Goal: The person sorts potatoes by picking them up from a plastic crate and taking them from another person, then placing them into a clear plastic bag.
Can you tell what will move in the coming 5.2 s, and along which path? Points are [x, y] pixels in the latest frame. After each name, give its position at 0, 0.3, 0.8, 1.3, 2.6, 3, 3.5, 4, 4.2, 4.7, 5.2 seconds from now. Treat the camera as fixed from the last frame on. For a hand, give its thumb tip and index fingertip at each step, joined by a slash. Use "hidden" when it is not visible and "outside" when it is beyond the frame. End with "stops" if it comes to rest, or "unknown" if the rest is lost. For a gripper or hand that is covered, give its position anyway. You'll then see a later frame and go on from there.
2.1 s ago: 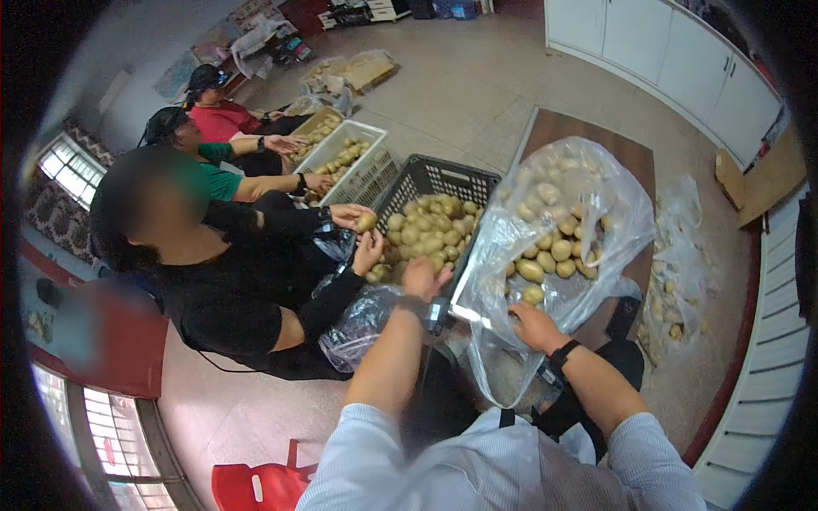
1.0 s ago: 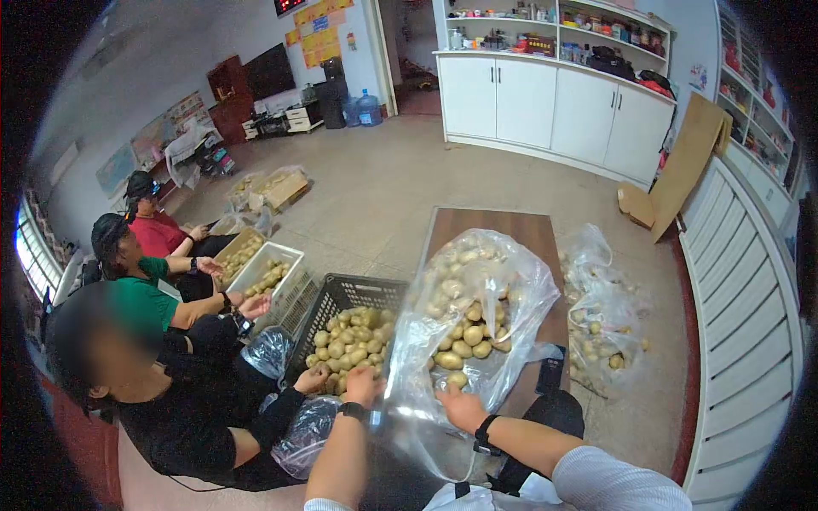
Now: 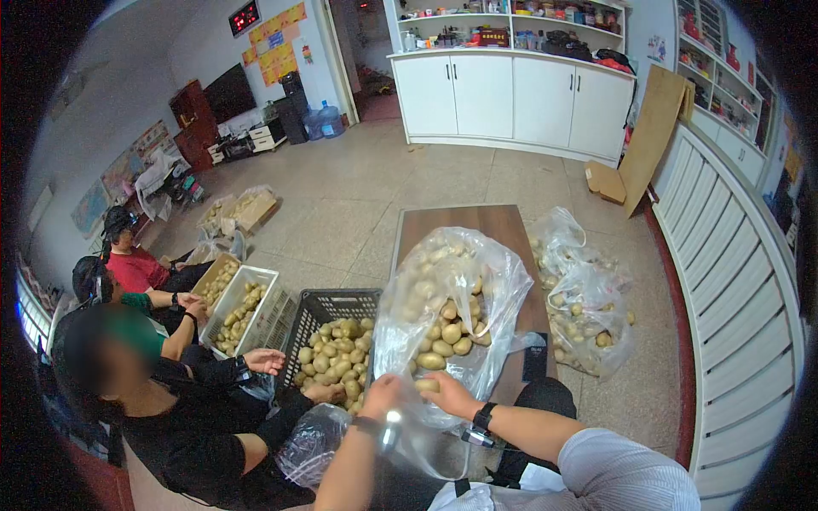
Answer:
small yellow potato: [427, 386] [420, 389] [396, 382] [365, 381] hidden hidden hidden hidden hidden hidden hidden
oblong yellow potato: [429, 360] [429, 360] [429, 360] [429, 360] [439, 394] [438, 388] [426, 388] [395, 391] [389, 390] [356, 382] [347, 384]
left hand: [398, 380]/[398, 378] [415, 379]/[419, 389] [390, 373]/[395, 373] [361, 372]/[365, 372] [357, 385]/[340, 388] [339, 379]/[338, 378] [352, 377]/[355, 377] [391, 379]/[393, 377] [389, 375]/[398, 382] [348, 371]/[358, 374] [335, 377]/[343, 379]
right hand: [426, 394]/[429, 377] [418, 398]/[413, 382] [437, 388]/[432, 378] [445, 390]/[437, 383] [447, 399]/[442, 387] [441, 391]/[442, 376] [431, 386]/[431, 385] [403, 379]/[405, 392] [404, 378]/[405, 388] [437, 374]/[427, 357] [437, 374]/[433, 365]

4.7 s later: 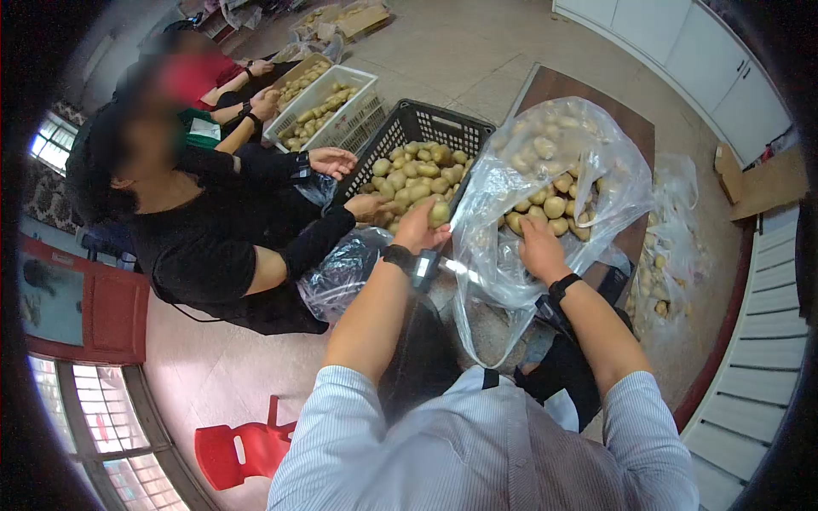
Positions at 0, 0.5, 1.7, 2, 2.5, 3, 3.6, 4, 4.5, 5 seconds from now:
oval yellow potato: [518, 222] [526, 228] [521, 229] [517, 252] [496, 250] [469, 247] hidden hidden hidden hidden
left hand: [433, 198]/[442, 205] [412, 200]/[420, 205] [413, 202]/[423, 206] [427, 205]/[436, 210] [461, 219]/[462, 220] [481, 257]/[483, 241] [435, 216]/[423, 215] [481, 226]/[461, 231] [497, 256]/[472, 254] [478, 282]/[476, 278]
right hand: [527, 244]/[526, 220] [527, 243]/[526, 231] [527, 246]/[523, 235] [524, 266]/[524, 256] [517, 244]/[511, 255] [496, 235]/[489, 243] [512, 266]/[515, 264] [556, 270]/[583, 265] [551, 274]/[558, 277] [543, 269]/[540, 273]

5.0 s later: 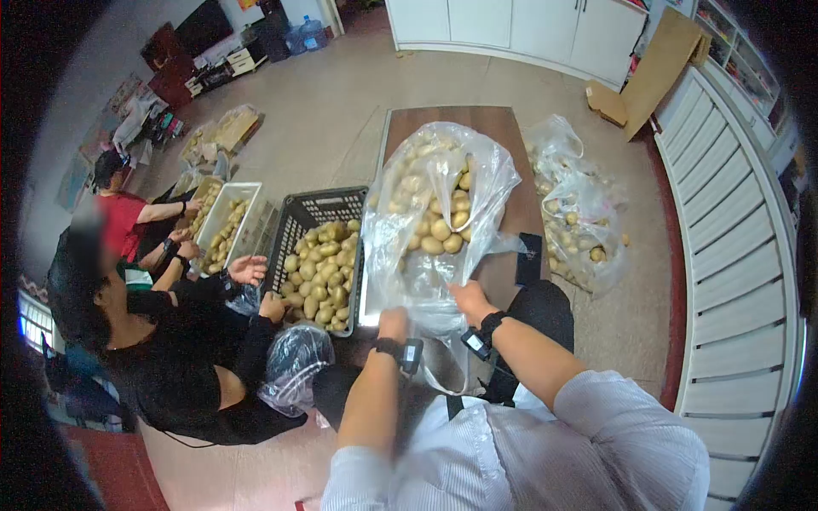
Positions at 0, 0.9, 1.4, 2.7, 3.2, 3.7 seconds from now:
clear plastic bag of potatoes: [435, 220] [438, 220] [440, 222] [444, 237] [440, 236] [427, 243]
left hand: [405, 323]/[402, 320] [414, 318]/[413, 306] [410, 308]/[411, 309] [417, 312]/[414, 313] [406, 321]/[403, 318] [365, 300]/[348, 299]
right hand: [450, 285]/[451, 289] [430, 294]/[429, 302] [439, 300]/[438, 302] [463, 307]/[485, 283] [424, 294]/[418, 287] [430, 308]/[426, 304]

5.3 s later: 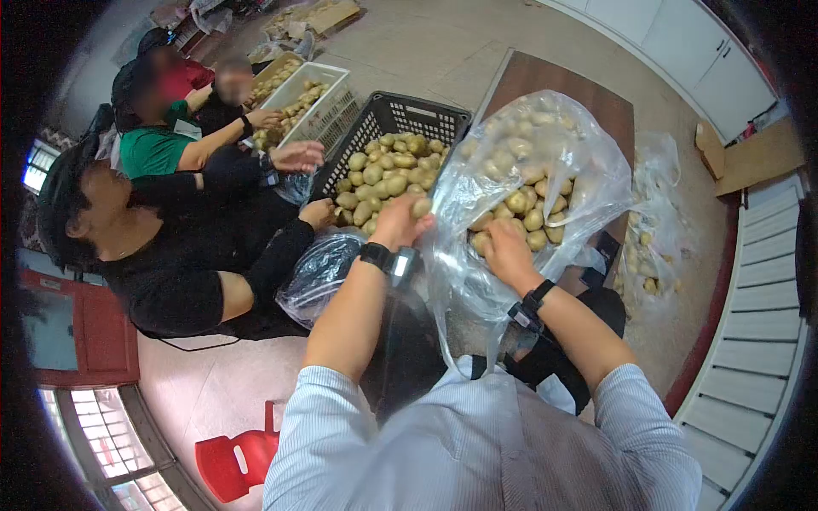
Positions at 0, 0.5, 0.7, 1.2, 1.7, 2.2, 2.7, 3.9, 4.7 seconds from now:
round yellow potato: [421, 207] [402, 203] hidden hidden hidden hidden hidden hidden hidden
large oval potato: [482, 243] [482, 249] [487, 256] [481, 241] [446, 231] [439, 228] [395, 203] hidden hidden
left hand: [421, 201]/[424, 198] [396, 197]/[400, 192] [388, 199]/[390, 204] [401, 197]/[405, 199] [448, 210]/[451, 221] [439, 209]/[442, 219] [389, 194]/[394, 193] [449, 221]/[443, 219] [445, 213]/[445, 217]
right hand: [487, 240]/[489, 235] [490, 264]/[484, 243] [493, 271]/[485, 247] [475, 252]/[479, 238] [450, 226]/[451, 238] [459, 227]/[459, 244] [545, 190]/[556, 194] [518, 180]/[523, 178] [484, 253]/[473, 238]

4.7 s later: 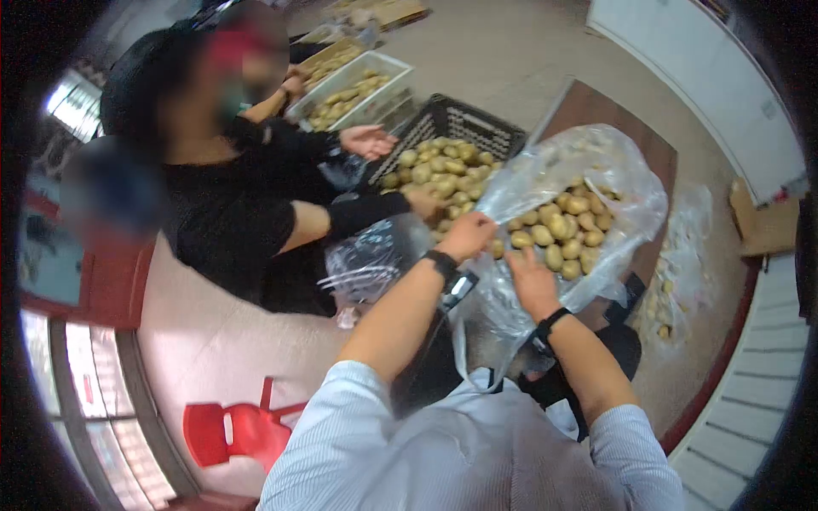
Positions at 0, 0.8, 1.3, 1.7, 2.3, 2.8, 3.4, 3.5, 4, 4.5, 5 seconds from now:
large pale potato: [527, 255] [529, 264] [512, 251] [497, 241] [453, 209] [443, 203] hidden hidden hidden hidden hidden
small yellow potato: hidden hidden hidden hidden [519, 250] [519, 260] [533, 261] [531, 251] [486, 243] [467, 223] [442, 208]
left hand: [495, 227]/[493, 230] [494, 226]/[493, 231] [499, 226]/[497, 234] [499, 218]/[506, 229] [441, 196]/[451, 202] [431, 194]/[437, 196] [435, 200]/[443, 204] [447, 200]/[452, 204] [485, 219]/[487, 234] [464, 203]/[472, 215] [431, 197]/[440, 204]
right hand: [521, 272]/[513, 256] [524, 274]/[534, 253] [518, 250]/[517, 249] [512, 234]/[506, 242] [528, 269]/[529, 246] [525, 269]/[518, 252] [527, 270]/[534, 253] [525, 260]/[534, 243] [489, 252]/[491, 245] [534, 256]/[536, 241] [554, 267]/[551, 251]

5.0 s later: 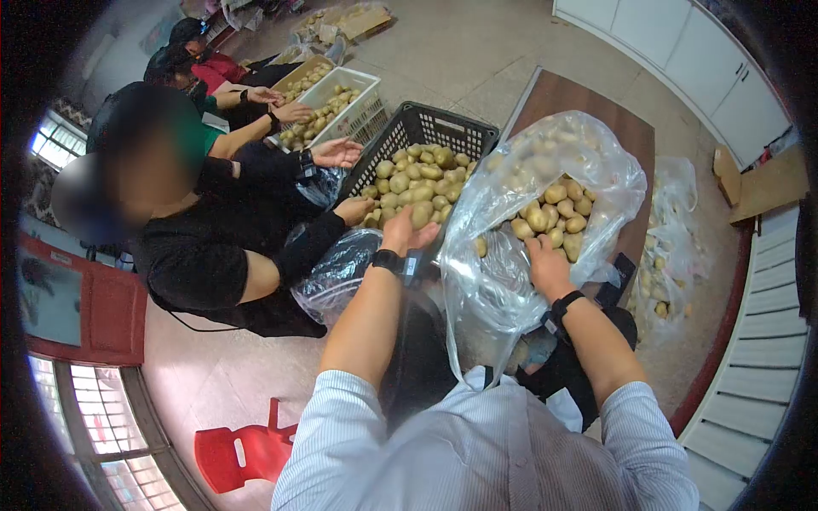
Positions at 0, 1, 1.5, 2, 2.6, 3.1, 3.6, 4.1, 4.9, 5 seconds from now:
oblong yellow potato: [537, 243] [550, 245] [545, 246] [521, 259] [476, 241] [445, 223] [437, 220] [432, 220] hidden hidden
left hand: [408, 205]/[419, 211] [401, 207]/[409, 209] [399, 212]/[404, 214] [420, 207]/[424, 210] [471, 224]/[475, 236] [438, 209]/[444, 214] [428, 213]/[432, 213] [426, 212]/[432, 213] [422, 215]/[425, 213] [421, 218]/[422, 216]
right hand: [538, 259]/[533, 243] [543, 250]/[550, 233] [544, 249]/[550, 235] [522, 258]/[521, 249] [478, 239]/[476, 235] [529, 233]/[528, 215] [523, 245]/[516, 232] [522, 255]/[515, 241] [519, 271]/[514, 250] [516, 272]/[511, 250]

